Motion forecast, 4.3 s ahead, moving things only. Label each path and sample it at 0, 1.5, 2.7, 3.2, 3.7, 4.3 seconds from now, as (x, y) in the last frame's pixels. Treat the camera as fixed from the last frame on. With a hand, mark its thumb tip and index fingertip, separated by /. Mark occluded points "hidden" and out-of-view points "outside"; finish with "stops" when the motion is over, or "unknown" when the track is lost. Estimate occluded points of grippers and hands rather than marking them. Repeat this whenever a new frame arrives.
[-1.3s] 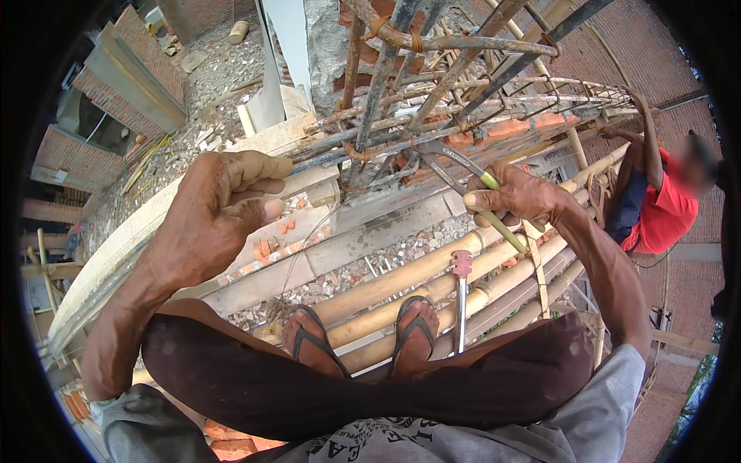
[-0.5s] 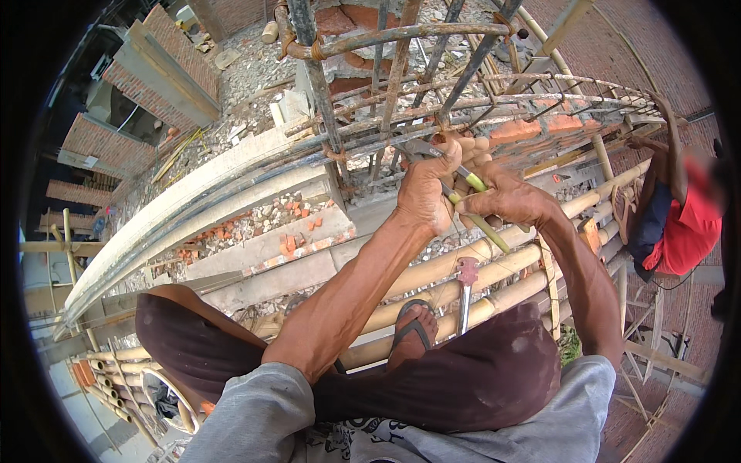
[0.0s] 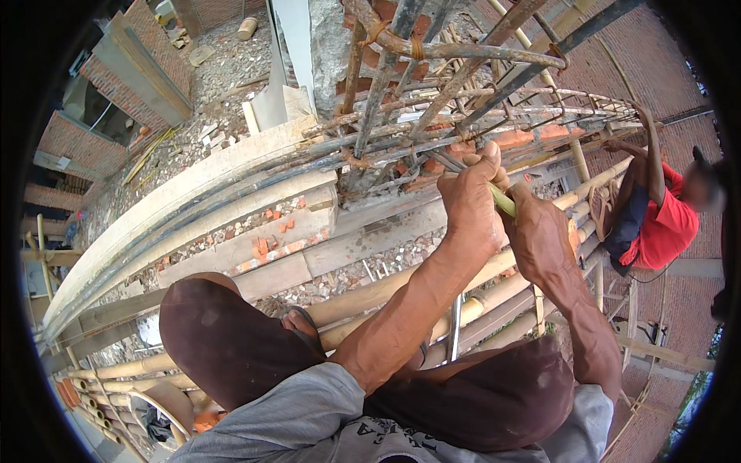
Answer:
pincers with green handles: (484, 185) (475, 213) (475, 205) (477, 212) stops
left hand: (484, 142)/(486, 150) (466, 153)/(473, 175) (465, 149)/(468, 157) (466, 162)/(478, 166) (446, 161)/(469, 169) (469, 153)/(478, 162)
right hand: (502, 224)/(515, 202) (486, 249)/(484, 231) (494, 249)/(505, 218) (501, 237)/(490, 249) (492, 241)/(489, 236) (498, 249)/(484, 260)

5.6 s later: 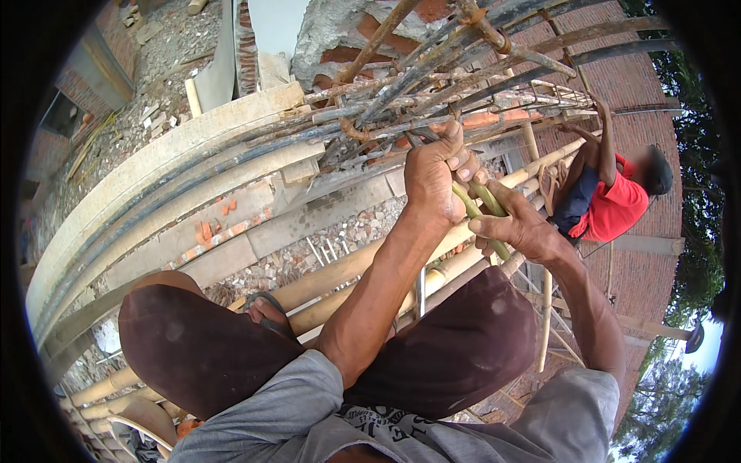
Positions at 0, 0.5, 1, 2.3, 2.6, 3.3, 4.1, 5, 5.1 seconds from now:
left hand: (449, 118)/(455, 134) (454, 117)/(459, 137) (434, 118)/(456, 131) (453, 119)/(460, 131) (429, 132)/(449, 143) (444, 112)/(454, 128) (448, 110)/(449, 131) (454, 128)/(448, 129) (460, 130)/(451, 130)
right hand: (469, 225)/(475, 198) (484, 228)/(477, 221) (473, 225)/(467, 230) (493, 215)/(500, 173) (477, 219)/(464, 221) (479, 221)/(468, 222) (468, 225)/(483, 197) (452, 219)/(451, 187) (448, 225)/(465, 182)

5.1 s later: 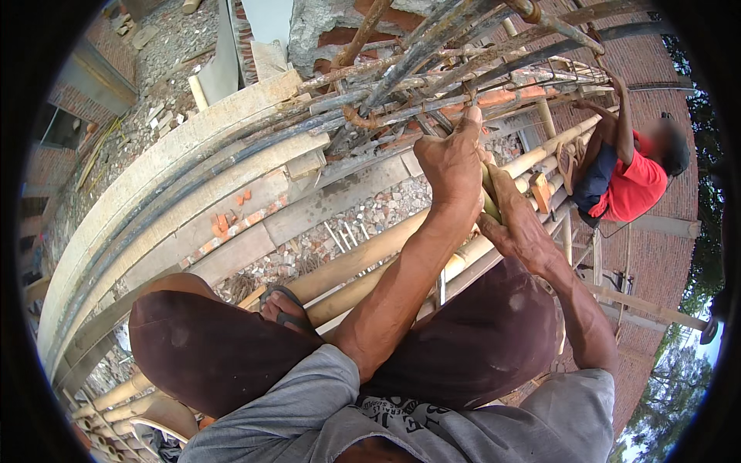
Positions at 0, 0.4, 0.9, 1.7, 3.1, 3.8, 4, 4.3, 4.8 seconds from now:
pincers with green handles: (482, 179) (451, 185) (462, 169) (448, 180) (480, 176) (457, 187) (486, 184) (484, 212) (484, 233)
thin tie wire: hidden hidden hidden hidden hidden hidden (447, 160) (474, 189) hidden
left hand: (475, 110)/(466, 110) (437, 115)/(468, 117) (451, 111)/(464, 133) (428, 121)/(446, 139) (428, 101)/(465, 122) (441, 119)/(444, 157) (488, 148)/(486, 173) (476, 193)/(472, 199) (472, 239)/(469, 235)
right hand: (467, 212)/(483, 165) (489, 199)/(451, 222) (493, 204)/(461, 226) (457, 208)/(420, 218) (490, 191)/(467, 219) (477, 225)/(437, 215) (474, 240)/(462, 210) (480, 232)/(461, 227) (481, 242)/(469, 232)

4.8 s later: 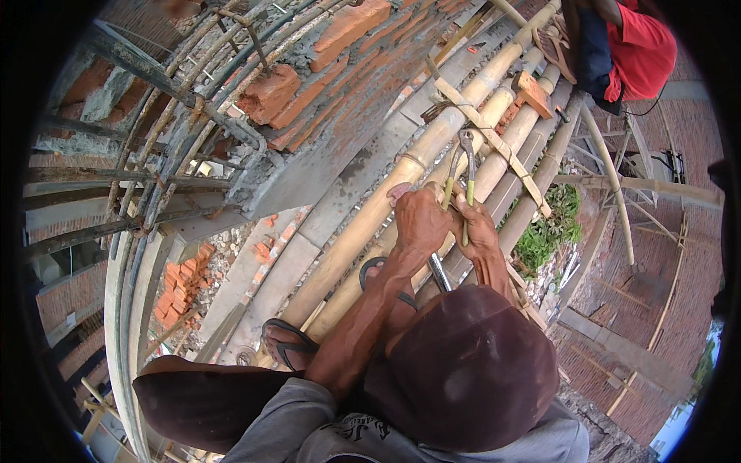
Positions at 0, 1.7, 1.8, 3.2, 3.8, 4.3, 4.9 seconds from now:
thin tie wire: hidden (300, 185) (298, 182) hidden (266, 195) (214, 176) (215, 174)
left hand: (439, 200)/(435, 197) (253, 193)/(266, 184) (251, 200)/(266, 188) (323, 176)/(320, 166) (262, 223)/(272, 220) (241, 234)/(226, 227) (230, 236)/(218, 246)
right hand: (461, 196)/(447, 186) (340, 182)/(330, 195) (337, 170)/(327, 185) (350, 153)/(348, 145) (286, 230)/(274, 197) (243, 202)/(215, 176) (263, 195)/(206, 183)

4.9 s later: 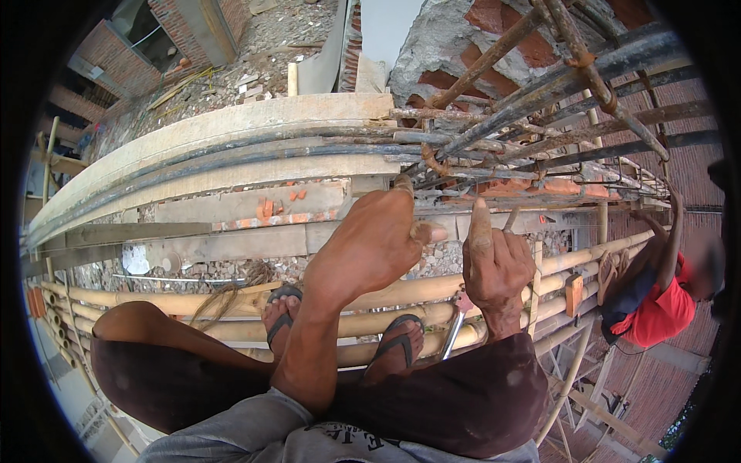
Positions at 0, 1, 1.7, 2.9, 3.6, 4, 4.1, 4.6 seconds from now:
thin tie wire: (477, 193) (462, 237) (448, 231) (429, 207) (459, 187) (453, 189) stops
left hand: (440, 234)/(398, 219) (447, 201)/(450, 195) (444, 203)/(442, 180) (415, 182)/(428, 189) (456, 202)/(445, 182) (444, 185)/(442, 180) (446, 183)/(443, 180) (445, 178)/(447, 176)
right hand: (478, 235)/(482, 198) (478, 264)/(461, 249) (446, 246)/(449, 220) (432, 222)/(445, 209) (446, 202)/(464, 184) (432, 220)/(458, 193) (431, 220)/(457, 192) (445, 219)/(460, 192)

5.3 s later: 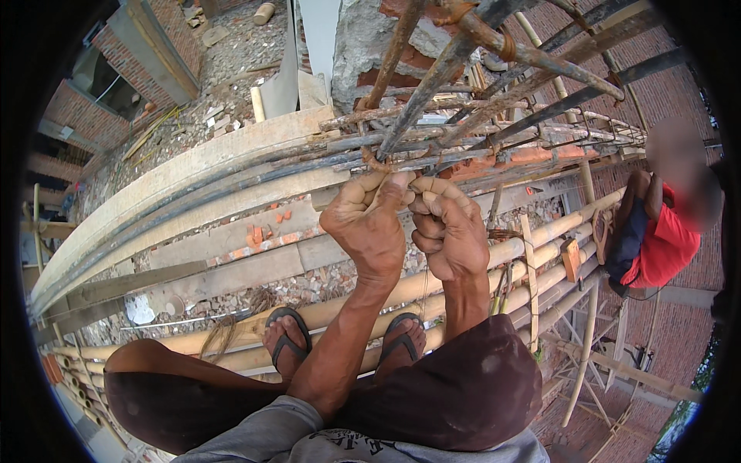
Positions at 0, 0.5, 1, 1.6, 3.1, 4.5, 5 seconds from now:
thin tie wire: (415, 191) (404, 183) (406, 181) (408, 178) (419, 167) (399, 173) (383, 177)
left hand: (399, 174)/(393, 173) (393, 177)/(396, 178) (397, 175)/(411, 175) (392, 176)/(408, 183) (378, 169)/(403, 160) (379, 184)/(384, 186) (373, 201)/(372, 198)
right hand: (430, 196)/(417, 182) (427, 186)/(413, 177) (429, 193)/(414, 183) (425, 224)/(416, 184) (447, 177)/(442, 169) (419, 199)/(417, 173) (404, 183)/(399, 171)

